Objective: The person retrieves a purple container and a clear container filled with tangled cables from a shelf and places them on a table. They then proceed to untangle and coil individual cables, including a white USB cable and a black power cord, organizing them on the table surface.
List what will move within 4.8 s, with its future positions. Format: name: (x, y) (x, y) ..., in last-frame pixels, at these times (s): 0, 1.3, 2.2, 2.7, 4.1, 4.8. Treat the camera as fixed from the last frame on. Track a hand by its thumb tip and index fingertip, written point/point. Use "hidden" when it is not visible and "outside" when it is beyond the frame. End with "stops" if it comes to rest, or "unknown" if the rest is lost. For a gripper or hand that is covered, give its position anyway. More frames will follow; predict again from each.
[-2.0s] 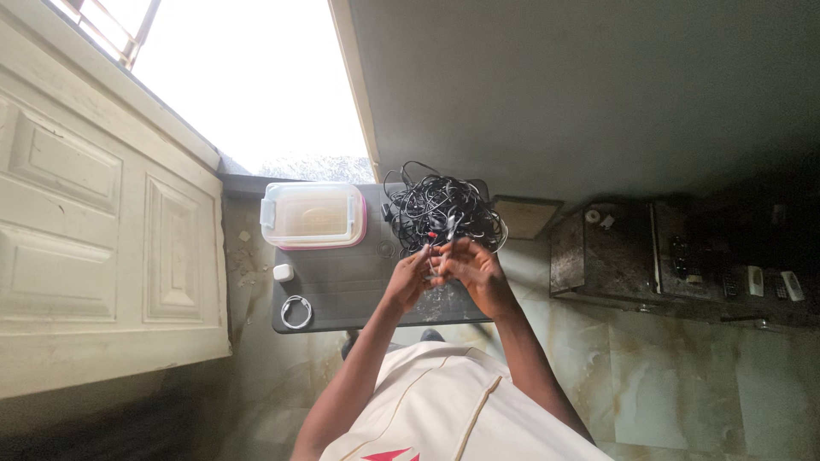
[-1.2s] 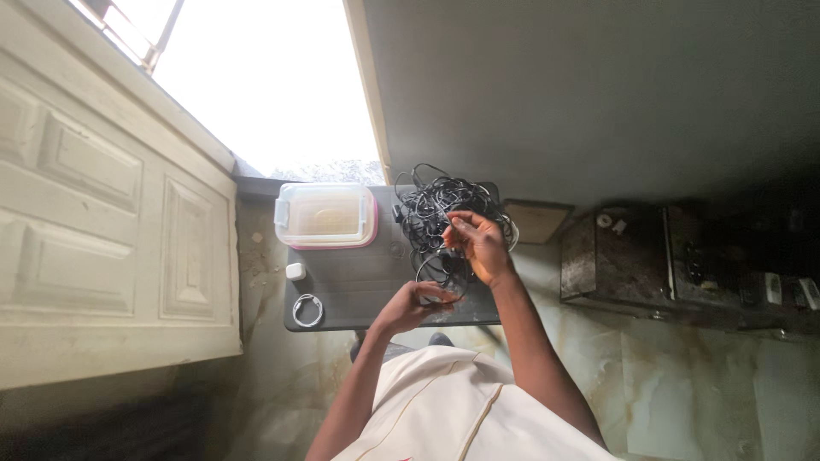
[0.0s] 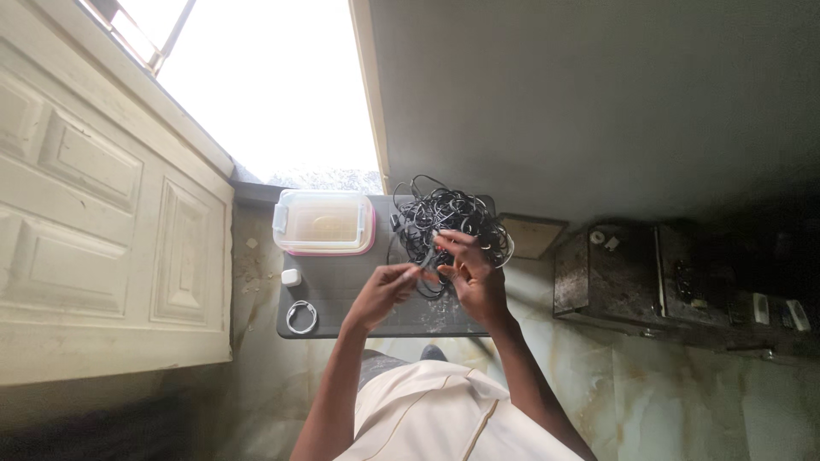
short black cable: (428, 257) (382, 253) (369, 267) (375, 262) (364, 280) (368, 264)
left hand: (416, 270)/(433, 279) (342, 266)/(345, 259) (304, 269)/(307, 265) (308, 274)/(314, 279) (276, 284)/(279, 284) (280, 279)/(283, 276)
right hand: (441, 270)/(439, 242) (441, 272)/(437, 271) (438, 276)/(444, 273) (440, 252)/(440, 256) (454, 287)/(455, 285) (466, 260)/(466, 262)

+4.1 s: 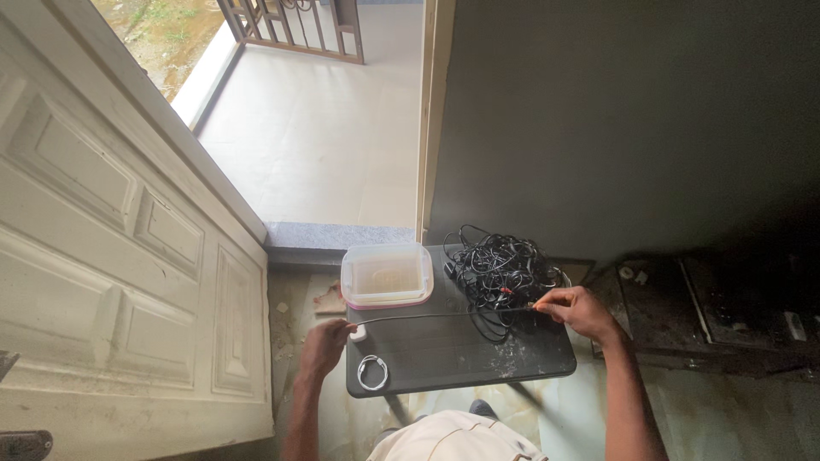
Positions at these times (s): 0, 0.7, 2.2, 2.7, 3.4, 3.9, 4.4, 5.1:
short black cable: (443, 314) (445, 298) (443, 297) (431, 292) (455, 270) (454, 271) (452, 284) (450, 265)
left hand: (353, 328)/(353, 327) (358, 322)/(358, 319) (424, 314)/(421, 310) (405, 304)/(406, 299) (429, 314)/(438, 317) (425, 310)/(434, 309) (441, 313)/(451, 306) (431, 289)/(443, 276)
right hand: (536, 309)/(534, 308) (541, 284)/(539, 285) (501, 277)/(500, 274) (491, 295)/(487, 291) (509, 273)/(486, 274) (489, 276)/(484, 277) (493, 270)/(486, 267) (467, 293)/(466, 278)

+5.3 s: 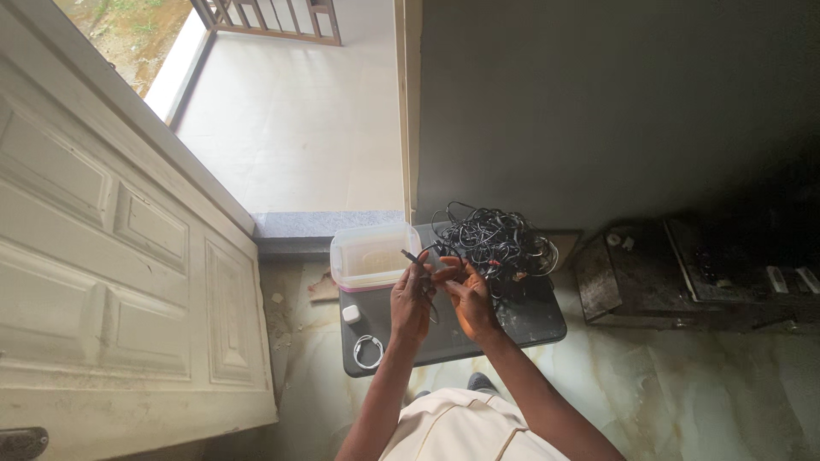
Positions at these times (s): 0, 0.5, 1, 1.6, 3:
short black cable: (430, 251) (435, 255) (440, 273) (436, 290) (432, 285)
left hand: (414, 268)/(425, 256) (419, 271)/(432, 259) (408, 264)/(418, 260) (404, 278)/(415, 277) (410, 276)/(421, 275)
right hand: (447, 279)/(444, 262) (457, 269)/(445, 259) (454, 293)/(451, 292) (476, 273)/(466, 270) (446, 293)/(441, 287)

